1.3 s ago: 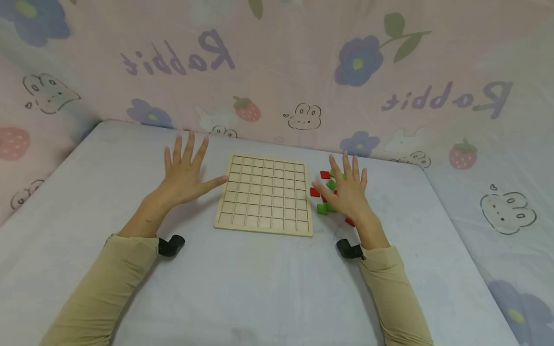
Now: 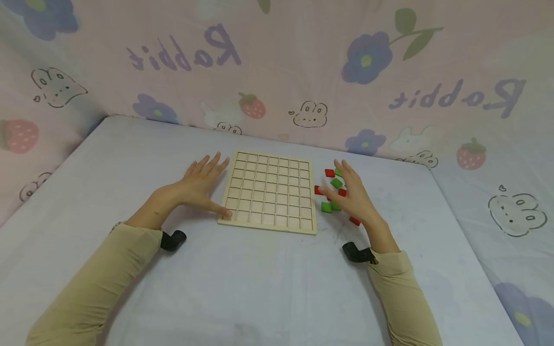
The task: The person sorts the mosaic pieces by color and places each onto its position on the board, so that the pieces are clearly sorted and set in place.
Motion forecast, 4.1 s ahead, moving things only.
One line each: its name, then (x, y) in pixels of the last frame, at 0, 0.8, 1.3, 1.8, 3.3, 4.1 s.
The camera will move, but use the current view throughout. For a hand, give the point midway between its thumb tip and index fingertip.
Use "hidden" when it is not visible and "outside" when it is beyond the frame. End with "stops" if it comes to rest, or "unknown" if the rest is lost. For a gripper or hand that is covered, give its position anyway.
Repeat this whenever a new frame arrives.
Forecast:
right hand: (331, 174) (329, 179) (326, 183) (323, 188) (323, 191) (328, 184)

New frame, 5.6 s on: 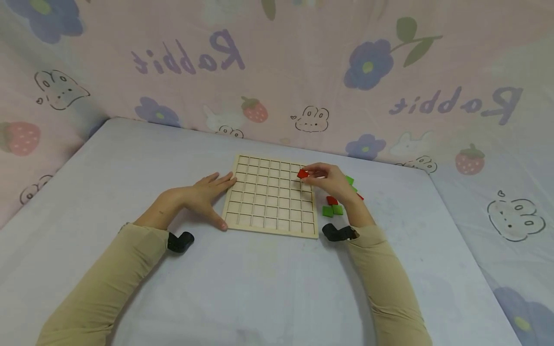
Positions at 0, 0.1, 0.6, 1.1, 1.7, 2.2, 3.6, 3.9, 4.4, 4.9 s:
red square mosaic tile: (303, 174) (300, 174) (290, 172) (279, 172) (264, 171) (252, 172) (240, 176) stops
right hand: (305, 175) (303, 175) (292, 173) (280, 173) (265, 172) (252, 172) (242, 175) (248, 171) (261, 167) (274, 166)

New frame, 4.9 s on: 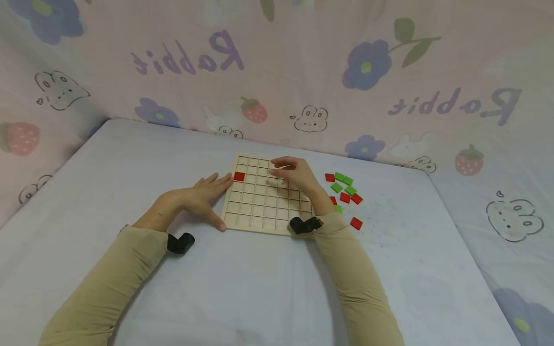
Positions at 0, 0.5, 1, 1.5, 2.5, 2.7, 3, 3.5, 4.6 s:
right hand: (273, 167) (288, 166) (305, 165) (315, 167) (334, 170) (334, 171) (333, 174) (331, 179) (328, 174)

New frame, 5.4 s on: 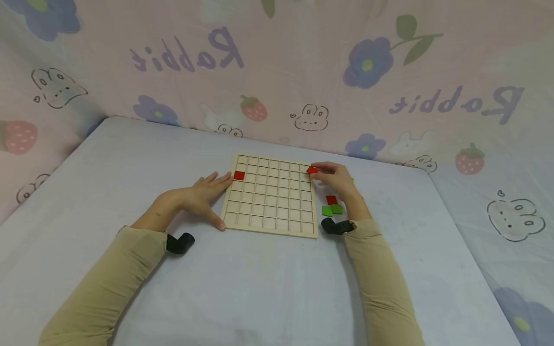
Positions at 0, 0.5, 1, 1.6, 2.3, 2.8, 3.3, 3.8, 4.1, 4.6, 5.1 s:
red square mosaic tile: (312, 170) (299, 171) (290, 171) (277, 170) (266, 172) (258, 175) (254, 177) stops
right hand: (314, 170) (301, 171) (291, 171) (278, 171) (266, 172) (257, 175) (253, 177) (251, 176) (255, 173) (266, 172) (279, 173)

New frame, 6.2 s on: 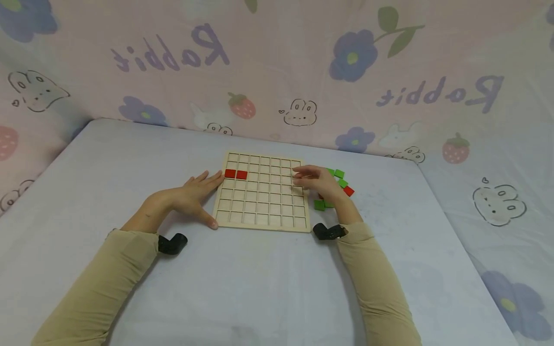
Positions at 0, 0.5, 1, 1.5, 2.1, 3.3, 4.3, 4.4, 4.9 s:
red square mosaic tile: (323, 195) (323, 195) (323, 195) (323, 195) (324, 194) (320, 188) (304, 177) (301, 177) (287, 174)
right hand: (296, 176) (307, 179) (318, 183) (327, 188) (325, 194) (323, 190) (305, 179) (303, 179) (289, 175)

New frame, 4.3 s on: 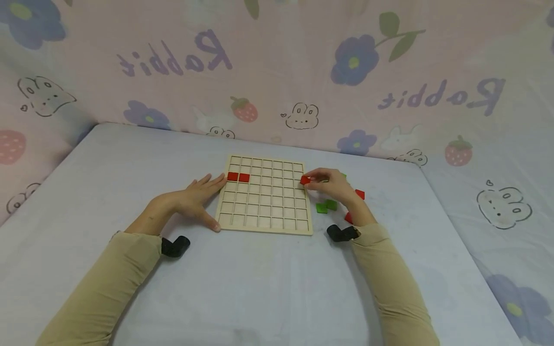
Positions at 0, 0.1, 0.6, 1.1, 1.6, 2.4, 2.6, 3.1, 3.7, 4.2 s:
red square mosaic tile: (306, 180) (303, 180) (289, 177) (277, 175) (265, 174) (255, 175) stops
right hand: (307, 182) (305, 181) (291, 178) (279, 176) (267, 176) (256, 177) (256, 177) (256, 179) (262, 172) (275, 171)

